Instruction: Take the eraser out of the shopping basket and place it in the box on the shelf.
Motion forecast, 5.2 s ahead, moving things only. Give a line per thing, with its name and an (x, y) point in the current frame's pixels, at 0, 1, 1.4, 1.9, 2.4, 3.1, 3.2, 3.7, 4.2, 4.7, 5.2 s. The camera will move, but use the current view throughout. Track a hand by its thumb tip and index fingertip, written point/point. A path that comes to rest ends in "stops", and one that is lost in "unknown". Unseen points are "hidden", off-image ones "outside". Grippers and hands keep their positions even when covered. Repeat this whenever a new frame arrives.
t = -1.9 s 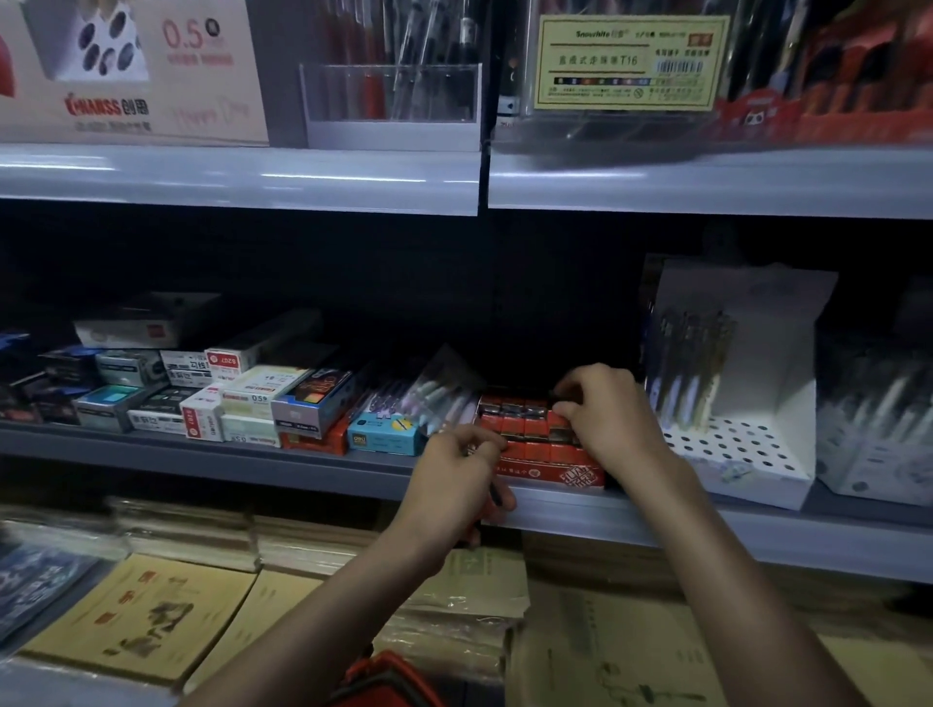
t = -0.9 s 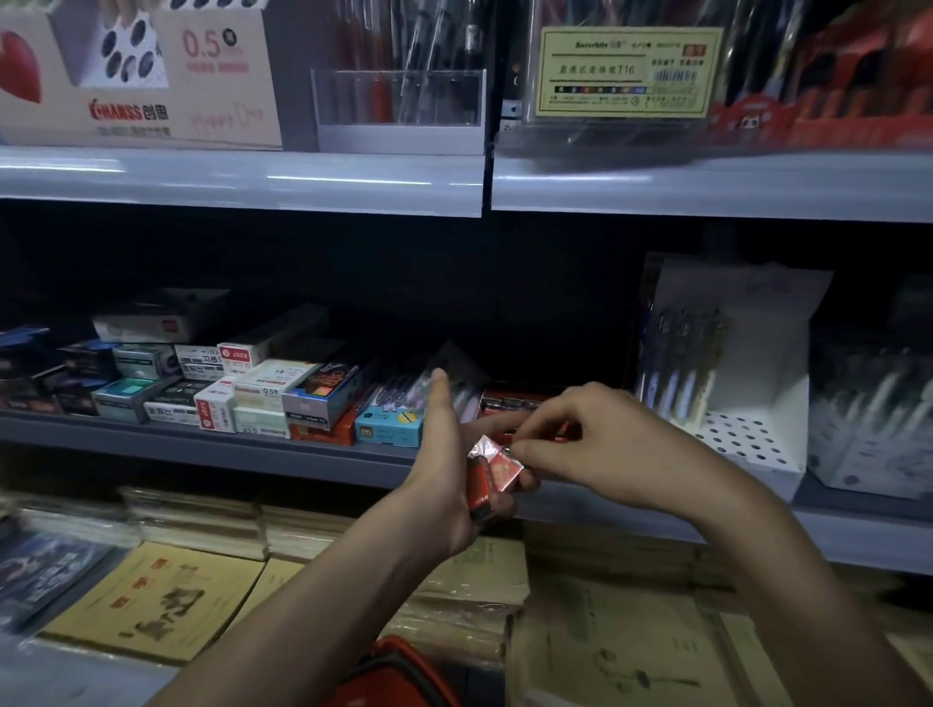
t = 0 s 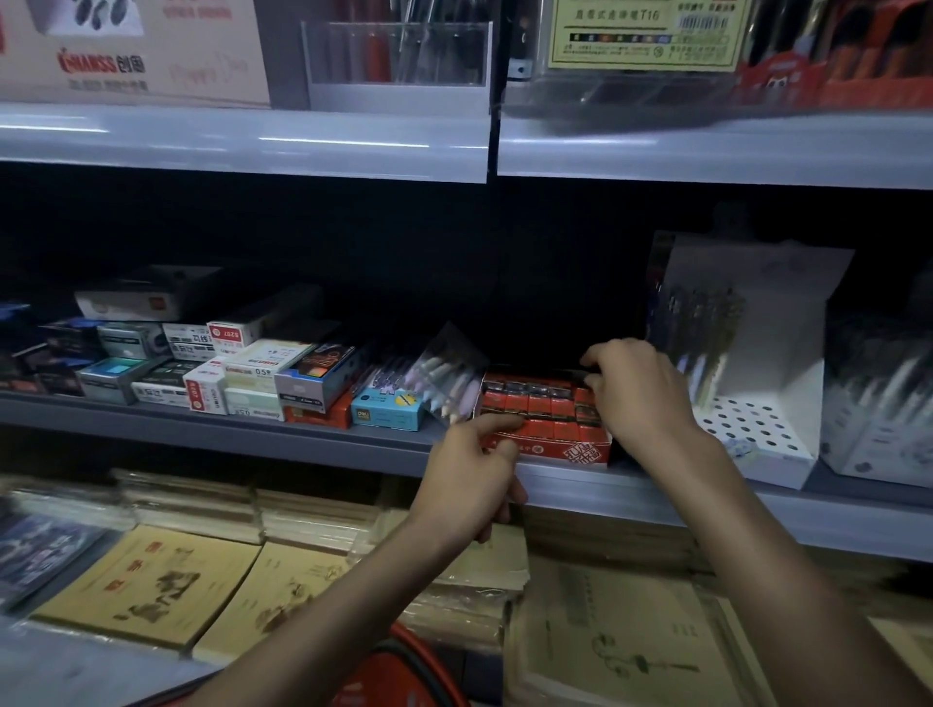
red and black eraser: hidden (481, 436) (488, 398) (496, 390) (490, 388) (494, 392) (494, 391) hidden hidden hidden hidden
red and black eraser: hidden (457, 469) (439, 498) hidden hidden hidden hidden (429, 425) (531, 390) (524, 396) (521, 392)
left hand: (505, 439)/(516, 406) (425, 334)/(505, 381) (454, 363)/(492, 399) (482, 432)/(483, 400) (475, 436)/(480, 394) (478, 434)/(478, 387) (474, 413)/(483, 394) (367, 333)/(452, 338) (474, 370)/(492, 355) (498, 448)/(494, 408) (503, 456)/(493, 405)
right hand: (606, 373)/(589, 365) (491, 412)/(489, 426) (484, 405)/(496, 390) (501, 394)/(502, 380) (510, 394)/(484, 375) (518, 398)/(489, 375) (520, 401)/(488, 376) (459, 380)/(465, 380) (537, 389)/(537, 375) (539, 384)/(522, 383) (542, 410)/(517, 379)

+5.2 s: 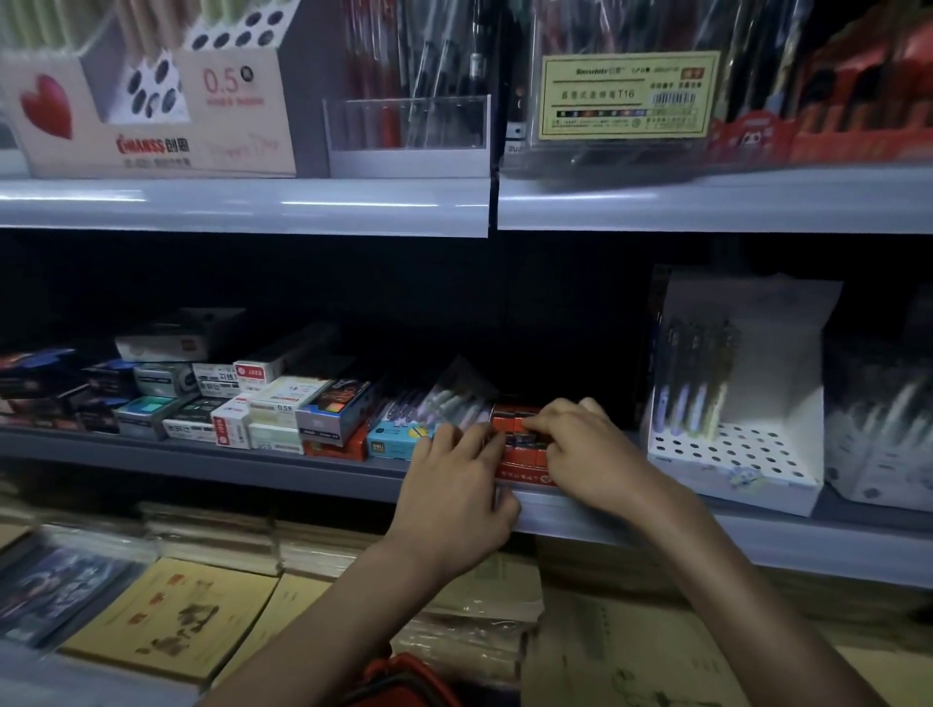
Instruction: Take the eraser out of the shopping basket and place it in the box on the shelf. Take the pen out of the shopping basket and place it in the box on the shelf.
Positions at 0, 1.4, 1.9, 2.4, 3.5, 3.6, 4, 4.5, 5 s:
red shopping basket: (401, 685) (401, 685) (401, 685) (401, 685) outside outside outside outside outside
light blue pen with yellow patch: hidden outside outside outside outside outside outside outside (143, 397)
left hand: (511, 486)/(501, 436) outside outside outside outside outside outside outside (172, 501)/(317, 457)
right hand: (549, 440)/(524, 410) outside outside outside outside outside outside outside (153, 385)/(269, 499)

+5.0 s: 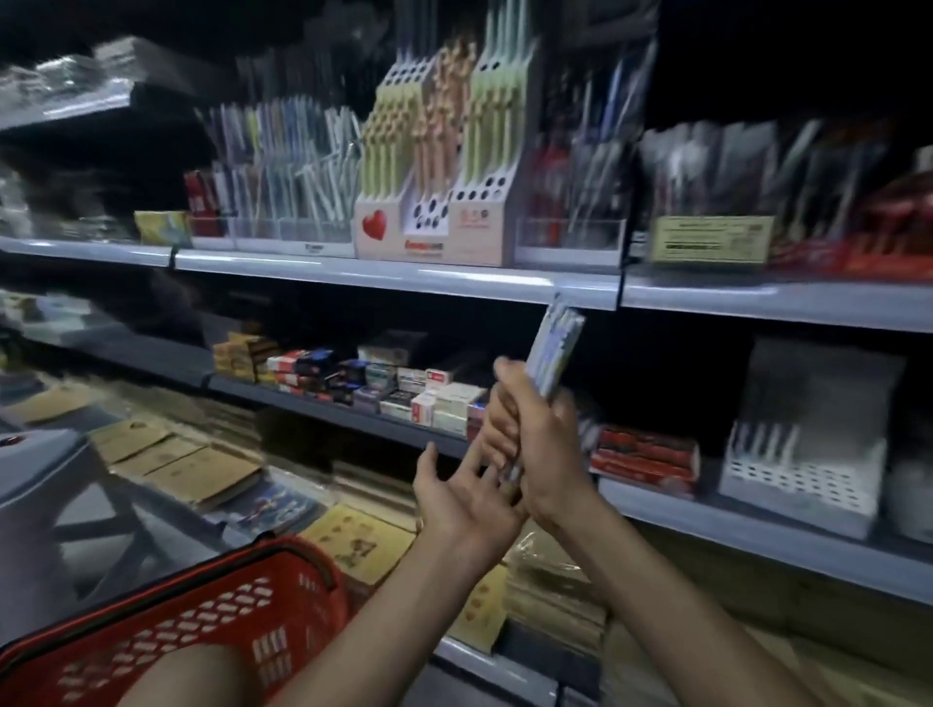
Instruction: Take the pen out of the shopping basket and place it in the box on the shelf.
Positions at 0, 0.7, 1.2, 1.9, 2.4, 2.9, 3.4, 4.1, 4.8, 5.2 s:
pale yellow pen: hidden hidden (741, 497) (767, 452) (761, 412) (749, 415) (739, 420) stops
light blue pen: hidden hidden hidden hidden hidden hidden (679, 457) (701, 469) (765, 418) (753, 426)
lavender pen: hidden hidden hidden hidden hidden hidden hidden (684, 457) (665, 456) (664, 450)
light blue pen with yellow patch: (539, 376) (731, 481) (719, 475) (687, 476) (672, 461) (660, 435) (664, 441) (678, 459) (659, 448) (655, 435)
left hand: (443, 432)/(505, 425) (759, 461)/(766, 495) (729, 458)/(753, 481) (683, 445)/(704, 461) (680, 438)/(691, 462) (669, 426)/(677, 444) (672, 427)/(686, 452) (695, 437)/(712, 443) (669, 430)/(682, 449) (665, 427)/(670, 449)
right hand: (480, 376)/(515, 425) (698, 491)/(733, 524) (749, 507)/(728, 518) (773, 480)/(744, 470) (759, 415)/(760, 408) (750, 421)/(747, 418) (735, 439)/(740, 439) (701, 478)/(699, 468) (767, 423)/(768, 416) (754, 434)/(757, 430)

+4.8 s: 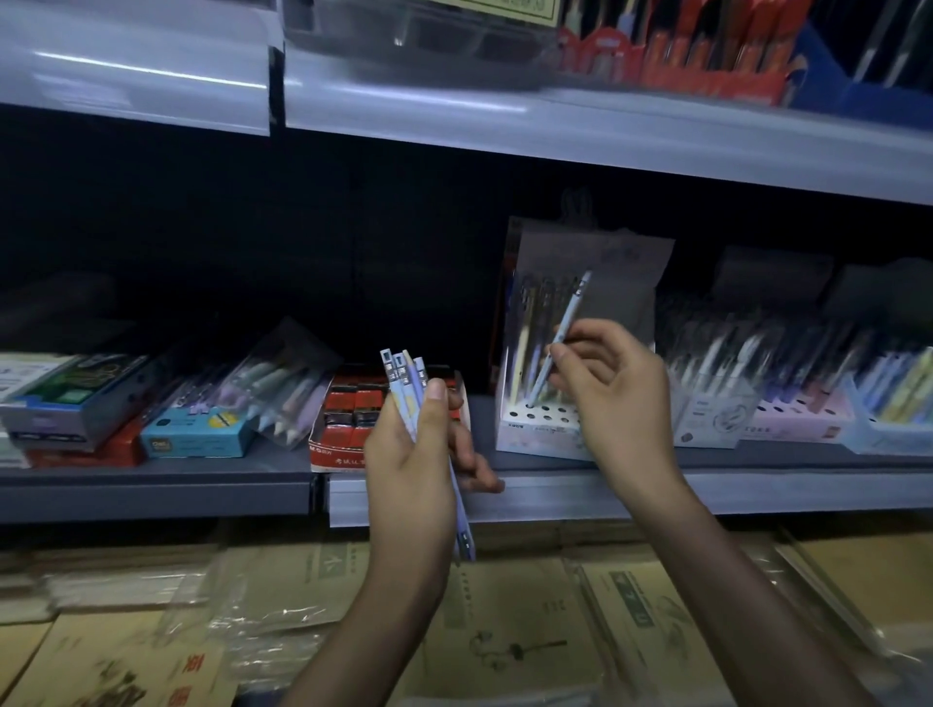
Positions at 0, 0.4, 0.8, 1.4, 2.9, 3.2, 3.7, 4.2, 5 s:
light blue pen: (558, 340) (539, 352) stops
light blue pen: hidden hidden (448, 453) (504, 456) (560, 354) (565, 348) stops
lavender pen: hidden hidden hidden hidden (491, 424) (517, 439) (552, 404) (596, 372) (612, 343)
lavender pen: (430, 430) (428, 420) (434, 437) (446, 435) (475, 416) (500, 415) (504, 424) (497, 415) (469, 411)
light blue pen with yellow patch: (417, 430) (410, 406) (415, 416) (429, 413) (461, 416) (486, 423) (489, 427) (482, 423) (453, 418)
left hand: (433, 384)/(456, 413) (427, 380)/(437, 415) (432, 384)/(457, 393) (447, 387)/(474, 403) (474, 400)/(506, 416) (505, 416)/(523, 439) (509, 425)/(523, 460) (499, 418)/(516, 453) (469, 411)/(477, 437)
right hand: (558, 346)/(559, 336) (539, 362)/(542, 356) (505, 427)/(505, 447) (501, 471)/(501, 459) (551, 372)/(554, 379) (529, 419)/(513, 418) (570, 404)/(563, 394) (612, 353)/(609, 353) (623, 329)/(622, 324)

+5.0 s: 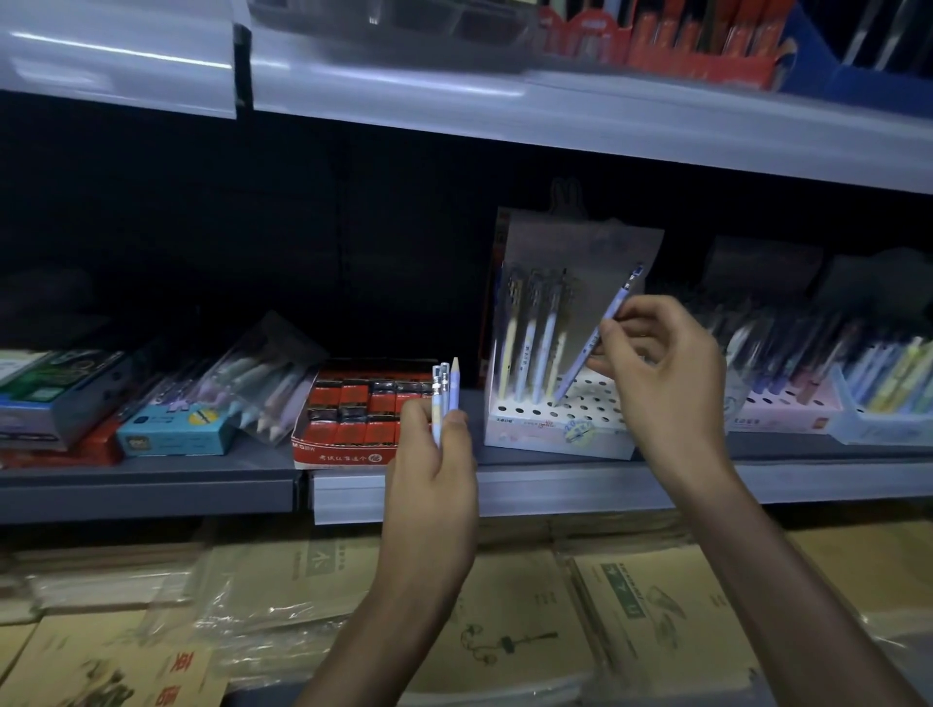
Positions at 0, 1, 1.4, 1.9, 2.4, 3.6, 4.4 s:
lavender pen: (598, 335) (567, 350) (570, 333) stops
lavender pen: (453, 405) (476, 393) (503, 403) (536, 385) (548, 340) (492, 407) (510, 354)
light blue pen: hidden (464, 397) (489, 400) (465, 406) (445, 399) (461, 407) (432, 380)
light blue pen with yellow patch: (437, 413) (452, 408) (474, 408) (452, 417) (428, 410) (429, 407) (410, 395)
left hand: (454, 405)/(462, 432) (470, 398)/(496, 420) (488, 408)/(494, 437) (473, 412)/(481, 446) (443, 398)/(472, 428) (487, 399)/(492, 415) (425, 391)/(448, 414)
right hand: (611, 321)/(609, 315) (568, 342)/(569, 340) (519, 388)/(508, 397) (559, 369)/(550, 357) (561, 323)/(557, 306) (509, 409)/(500, 399) (512, 357)/(507, 352)

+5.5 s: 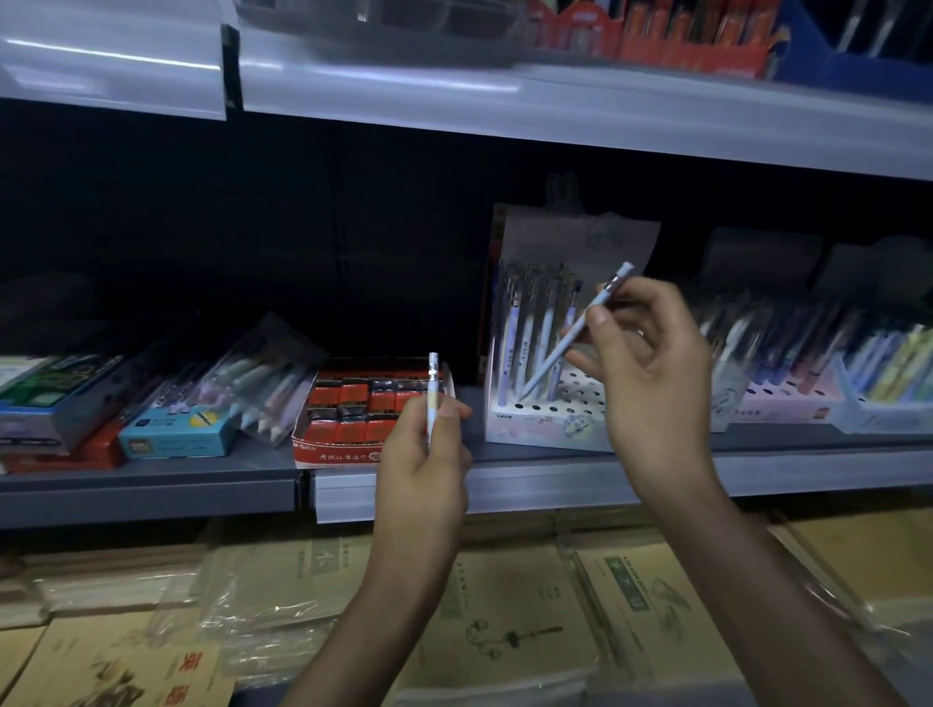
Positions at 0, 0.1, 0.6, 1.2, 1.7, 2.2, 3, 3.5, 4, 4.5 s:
light blue pen: (574, 332) (568, 336) (535, 343) stops
light blue pen with yellow patch: (432, 405) (435, 404) (446, 395) (485, 395) (600, 345) (564, 345) stops
left hand: (445, 401)/(473, 418) (448, 401)/(477, 420) (442, 415)/(458, 427) (461, 414)/(485, 433) (477, 438)/(498, 430) (488, 443)/(507, 416) (514, 437)/(513, 384) (535, 468)/(506, 395) (547, 490)/(530, 442) (434, 487)/(426, 432)
right hand: (599, 310)/(597, 297) (588, 314)/(584, 303) (543, 322)/(543, 318) (538, 367)/(532, 371) (636, 325)/(624, 310) (575, 328)/(570, 316) (569, 370)/(562, 361) (581, 441)/(565, 420) (611, 463)/(583, 441) (515, 469)/(487, 435)

